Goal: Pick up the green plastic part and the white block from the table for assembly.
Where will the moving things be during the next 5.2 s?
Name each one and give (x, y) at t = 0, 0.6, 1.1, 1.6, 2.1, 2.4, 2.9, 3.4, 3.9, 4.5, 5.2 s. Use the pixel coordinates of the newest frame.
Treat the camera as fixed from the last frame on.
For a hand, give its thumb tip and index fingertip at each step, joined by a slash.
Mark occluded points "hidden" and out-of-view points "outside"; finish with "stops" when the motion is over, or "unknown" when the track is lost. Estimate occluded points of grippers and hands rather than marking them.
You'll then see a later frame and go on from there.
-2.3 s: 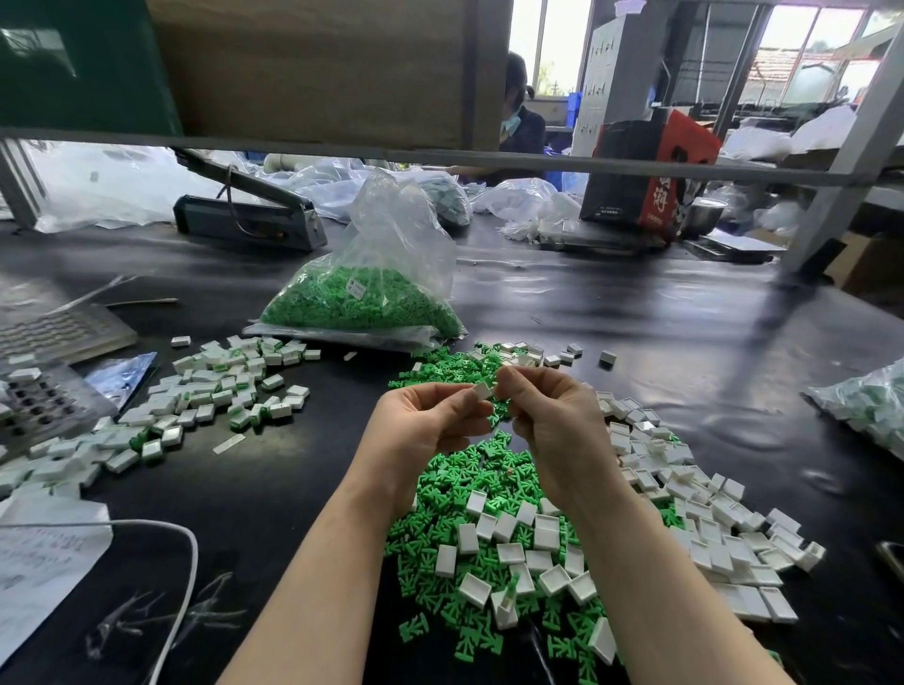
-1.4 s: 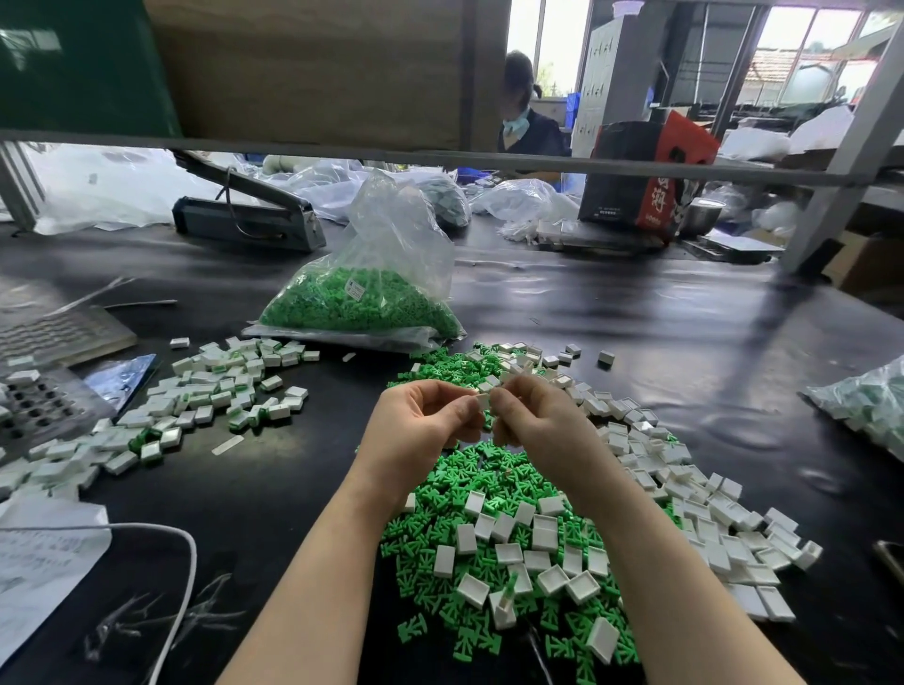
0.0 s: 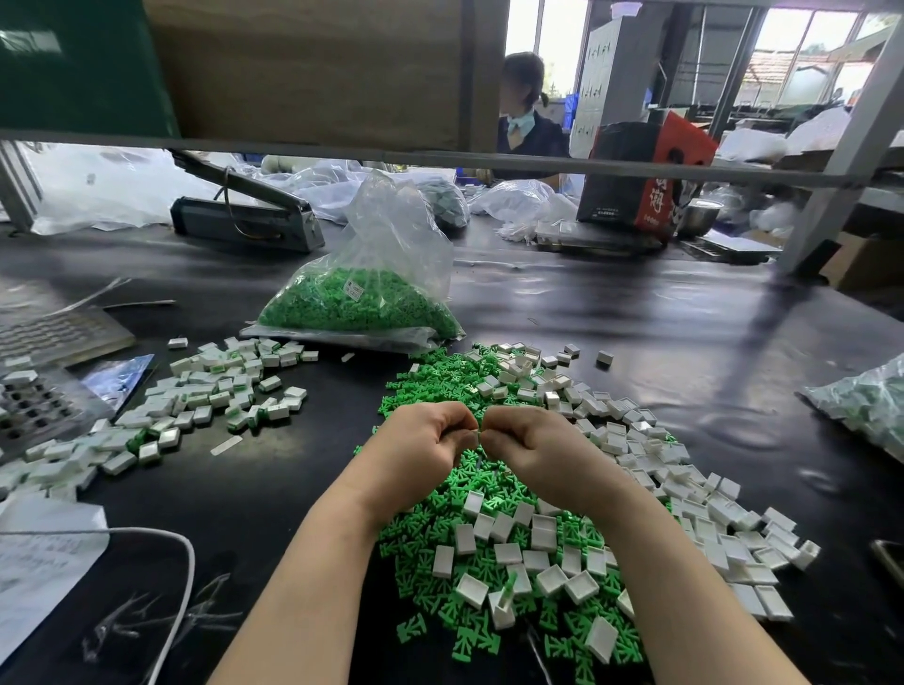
white plastic block: (473, 435) (473, 435) (475, 417) (482, 409) (486, 407) (487, 404) (487, 402) (485, 394) (477, 406) hidden hidden
small green plastic clip: hidden hidden (481, 415) (486, 409) (490, 406) (490, 404) (491, 402) (489, 393) (479, 404) hidden hidden
left hand: (474, 434)/(479, 448) (471, 433)/(479, 446) (475, 416)/(483, 419) (481, 406)/(490, 414) (481, 406)/(492, 412) (481, 403)/(493, 408) (483, 400)/(498, 406) (482, 395)/(493, 403) (471, 404)/(479, 413) (475, 414)/(486, 419) (476, 416)/(486, 420)
right hand: (478, 437)/(489, 456) (478, 437)/(483, 457) (478, 415)/(485, 450) (487, 397)/(456, 416) (492, 386)/(455, 404) (495, 385)/(461, 401) (493, 389)/(455, 398) (499, 378)/(455, 399) (479, 402)/(439, 409) (471, 406)/(440, 405) (471, 401)/(438, 385)

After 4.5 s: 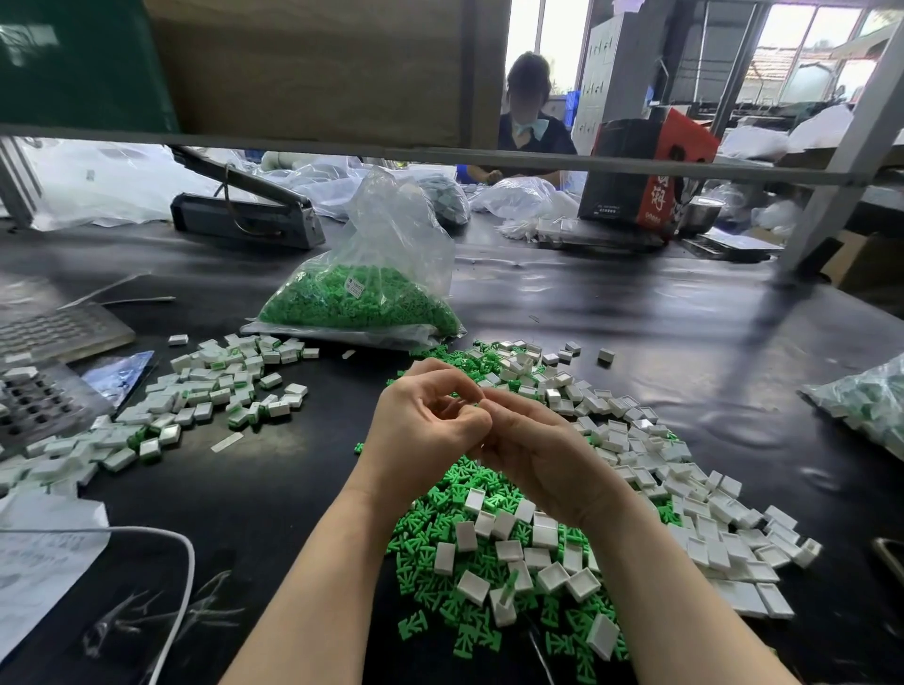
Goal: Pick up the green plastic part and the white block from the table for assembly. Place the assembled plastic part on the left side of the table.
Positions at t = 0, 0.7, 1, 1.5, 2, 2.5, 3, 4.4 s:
white plastic block: hidden hidden hidden (470, 391) (422, 394) (372, 397) (320, 401) (320, 401)
white plastic block: hidden hidden hidden hidden hidden (554, 410) (472, 416) (451, 381)
left hand: (477, 412)/(488, 417) (479, 414)/(488, 417) (480, 412)/(487, 417) (472, 391)/(475, 402) (305, 403)/(321, 394) (357, 372)/(371, 369) (480, 409)/(475, 411) (452, 377)/(447, 367)
right hand: (473, 403)/(443, 403) (474, 398)/(440, 382) (471, 399)/(440, 386) (481, 380)/(447, 426) (594, 441)/(557, 404) (546, 402)/(552, 395) (463, 416)/(471, 373) (492, 393)/(485, 379)

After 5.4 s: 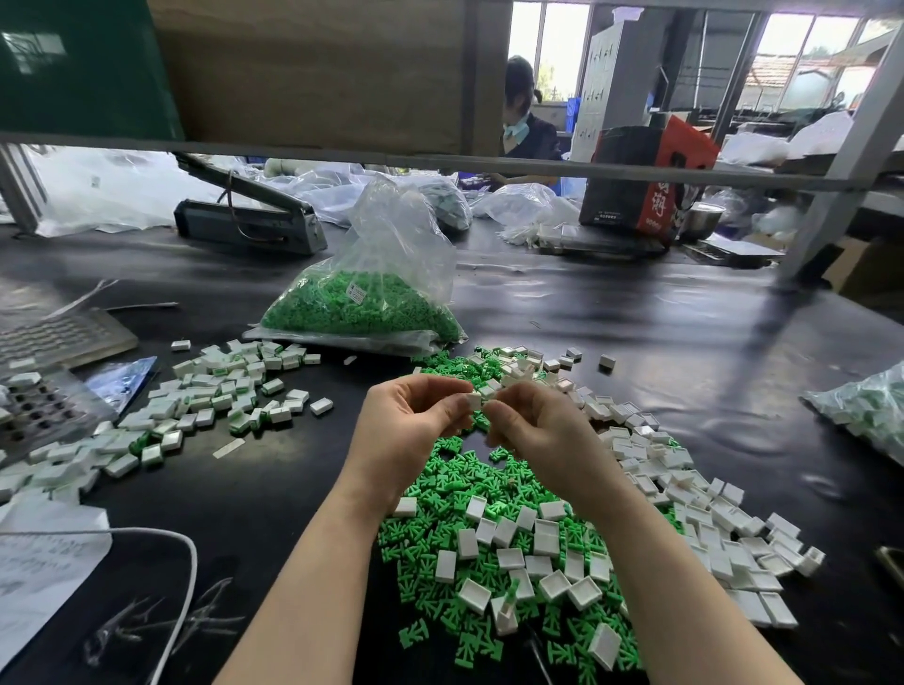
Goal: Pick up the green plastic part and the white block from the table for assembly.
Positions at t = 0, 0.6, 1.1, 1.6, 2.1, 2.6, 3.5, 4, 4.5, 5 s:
white plastic block: (475, 401) (475, 427) (475, 432) (477, 421) (487, 403) (486, 405) (474, 409) hidden hidden hidden
small green plastic clip: (483, 404) (481, 422) (479, 424) (483, 420) hidden hidden (477, 410) hidden hidden hidden
left hand: (472, 400)/(472, 391) (469, 427)/(471, 424) (469, 431)/(474, 427) (475, 420)/(480, 415) (483, 403)/(488, 397) (480, 405)/(489, 399) (466, 408)/(478, 409) (471, 419)/(469, 423) stops
right hand: (485, 408)/(486, 416) (480, 433)/(494, 458) (474, 439)/(491, 462) (496, 390)/(481, 445) (496, 371)/(458, 412) (496, 379)/(461, 413) (479, 389)/(448, 418) (466, 403)/(439, 420) (469, 401)/(437, 409) (466, 400)/(435, 405)

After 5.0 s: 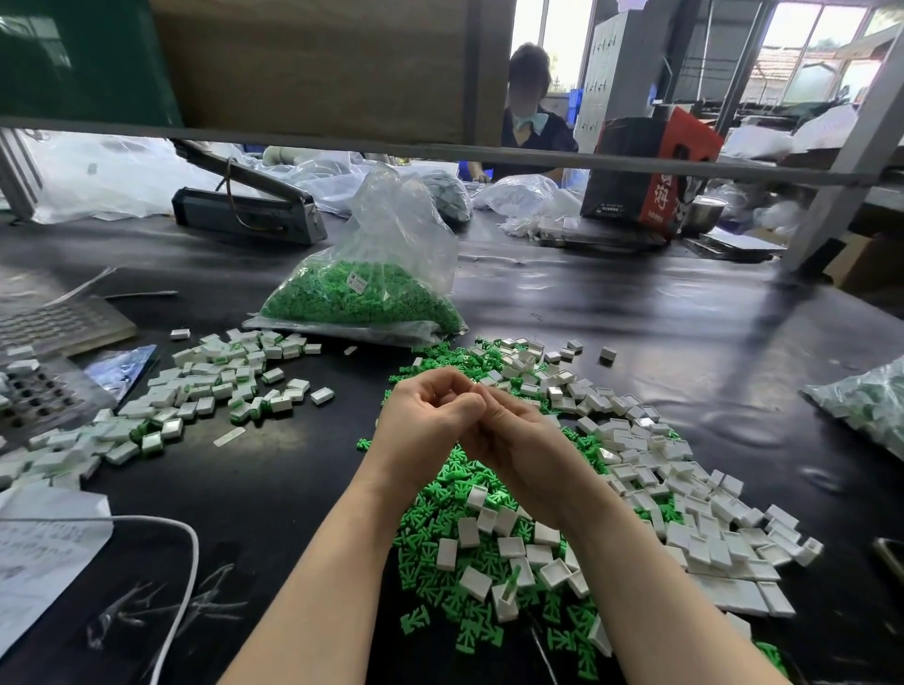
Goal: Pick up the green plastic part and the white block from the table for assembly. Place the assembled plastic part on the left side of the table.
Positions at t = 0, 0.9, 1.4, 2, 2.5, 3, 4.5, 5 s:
white plastic block: hidden hidden (555, 396) (473, 401) (465, 382) (455, 379) (473, 408) (478, 420)
left hand: (477, 404)/(475, 415) (326, 406)/(343, 395) (335, 378)/(341, 365) (476, 398)/(475, 393) (471, 390)/(471, 381) (463, 385)/(459, 377) (472, 408)/(477, 404) (472, 421)/(480, 419)
right hand: (469, 390)/(438, 395) (554, 415)/(560, 400) (561, 414)/(553, 404) (480, 405)/(478, 387) (501, 430)/(493, 432) (514, 436)/(509, 431) (486, 407)/(488, 437) (481, 423)/(494, 450)

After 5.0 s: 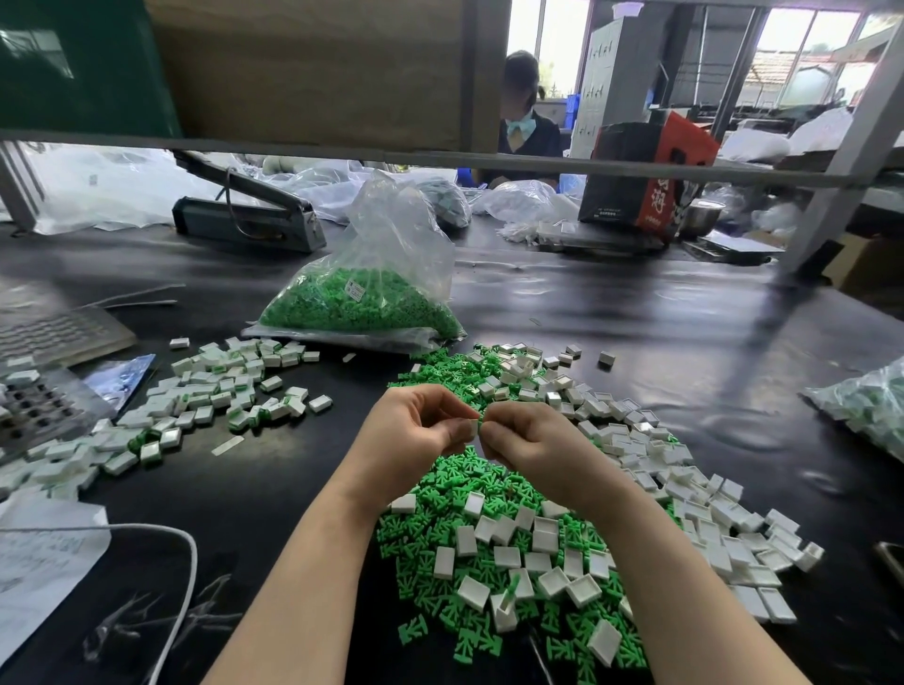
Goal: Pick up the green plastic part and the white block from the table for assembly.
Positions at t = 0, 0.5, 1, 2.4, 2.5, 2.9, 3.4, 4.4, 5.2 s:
left hand: (469, 427)/(477, 426) (465, 433)/(475, 428) (470, 425)/(466, 438) (474, 418)/(485, 410) (476, 415)/(488, 409) (483, 413)/(493, 415) (477, 411)/(487, 420) stops
right hand: (478, 430)/(491, 457) (476, 440)/(484, 465) (477, 426)/(490, 460) (490, 402)/(485, 455) (494, 398)/(472, 447) (493, 393)/(457, 428) (485, 391)/(456, 415) stops

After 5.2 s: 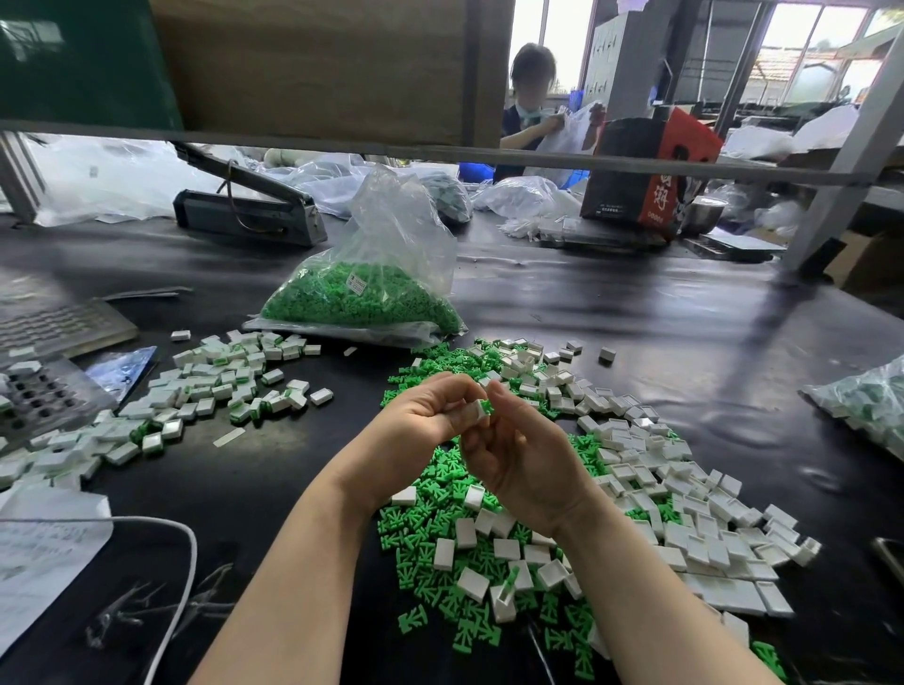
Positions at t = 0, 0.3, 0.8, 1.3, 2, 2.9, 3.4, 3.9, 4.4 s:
white plastic block: (484, 408) (483, 407) (465, 403) (466, 398) (469, 401) (467, 397) (469, 391) (468, 399) (469, 416)
small green plastic clip: hidden hidden (473, 400) (486, 396) (478, 393) (477, 393) (482, 383) (475, 393) (477, 412)
left hand: (479, 408)/(486, 416) (478, 410)/(482, 416) (466, 404)/(468, 415) (468, 401)/(472, 406) (468, 403)/(473, 406) (467, 400)/(472, 398) (470, 396)/(476, 389) (466, 401)/(471, 397) (467, 411)/(476, 411)
right hand: (483, 383)/(463, 411) (484, 382)/(459, 410) (476, 393)/(479, 410) (496, 389)/(500, 382) (481, 389)/(486, 389) (479, 388)/(486, 388) (488, 378)/(495, 377) (473, 391)/(482, 391) (474, 416)/(483, 439)

